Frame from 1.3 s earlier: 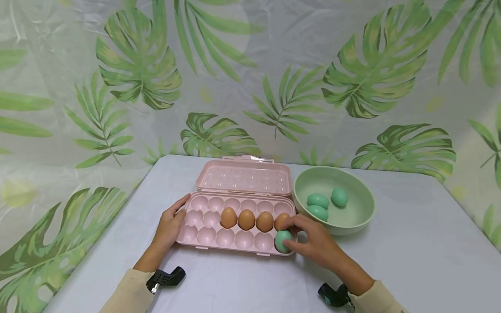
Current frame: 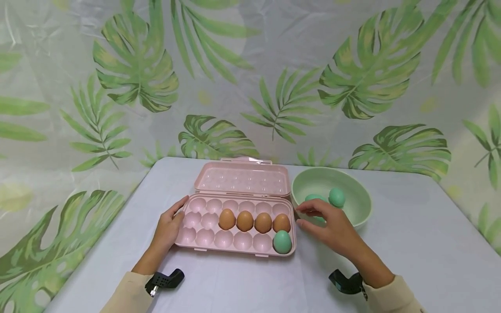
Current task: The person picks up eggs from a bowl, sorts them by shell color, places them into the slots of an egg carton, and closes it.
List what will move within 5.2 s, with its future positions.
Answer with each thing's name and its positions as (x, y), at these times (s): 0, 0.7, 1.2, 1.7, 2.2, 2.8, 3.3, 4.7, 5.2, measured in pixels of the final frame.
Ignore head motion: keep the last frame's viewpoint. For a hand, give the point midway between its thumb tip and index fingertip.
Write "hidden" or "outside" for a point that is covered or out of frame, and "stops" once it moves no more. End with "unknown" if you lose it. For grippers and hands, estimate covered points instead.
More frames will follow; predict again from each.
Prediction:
right hand: (301, 215) (309, 195) (315, 195) (315, 200) stops

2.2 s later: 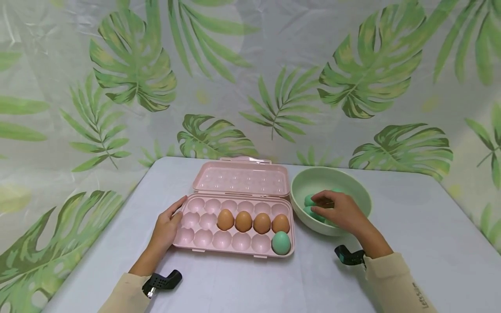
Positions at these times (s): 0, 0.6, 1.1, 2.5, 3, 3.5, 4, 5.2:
green egg: (315, 213) (315, 213) (313, 212) (313, 211) (313, 208) (313, 204) (312, 201) (297, 204)
right hand: (314, 204) (313, 205) (312, 208) (312, 207) (312, 204) (312, 200) (311, 197) (296, 202)

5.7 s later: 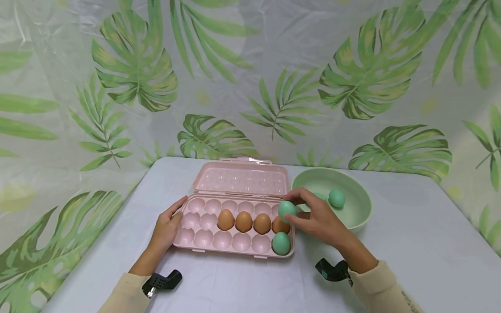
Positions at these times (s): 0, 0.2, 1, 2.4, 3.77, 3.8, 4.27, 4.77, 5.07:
green egg: (287, 211) (285, 212) (269, 224) (261, 241) stops
right hand: (287, 208) (284, 209) (270, 220) (263, 238) (269, 229) (270, 228) (283, 214) (293, 208) (300, 204)

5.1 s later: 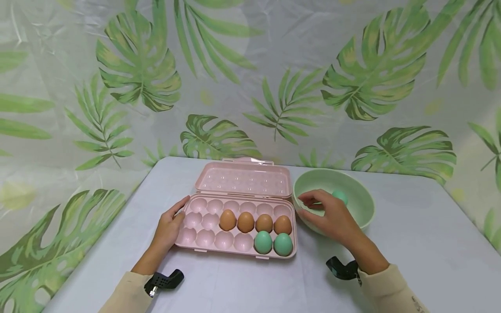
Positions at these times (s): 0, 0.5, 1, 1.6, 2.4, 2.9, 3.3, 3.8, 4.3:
green egg: (318, 201) (318, 201) (318, 201) (316, 201) (317, 202) (317, 202) (316, 203) (316, 204) (313, 211)
right hand: (302, 205) (310, 201) (316, 199) (318, 199) (317, 200) (317, 201) (316, 201) (315, 203) (313, 209)

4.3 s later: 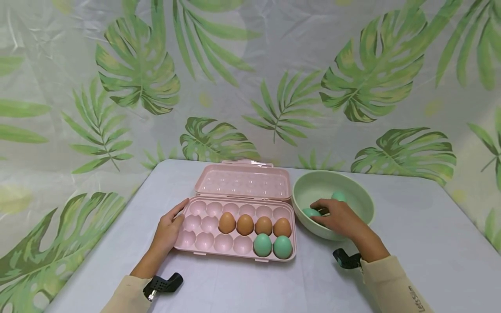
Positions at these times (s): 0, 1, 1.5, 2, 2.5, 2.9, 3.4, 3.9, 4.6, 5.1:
green egg: (312, 213) (314, 212) (317, 207) (316, 202) (312, 197) (306, 193) (297, 194) (281, 202) (261, 214) (255, 220)
right hand: (312, 211) (313, 209) (316, 204) (316, 200) (312, 195) (308, 190) (298, 192) (283, 200) (261, 209) (255, 216)

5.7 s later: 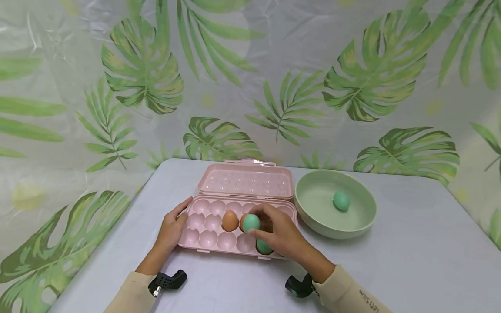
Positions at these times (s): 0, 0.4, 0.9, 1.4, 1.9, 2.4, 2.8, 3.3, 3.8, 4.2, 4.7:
green egg: (251, 224) (249, 229) (249, 232) (249, 233) (245, 240) stops
right hand: (252, 223) (249, 228) (250, 230) (249, 231) (249, 235) (248, 235) (248, 235) (249, 235) (250, 232) (255, 227) (267, 214)

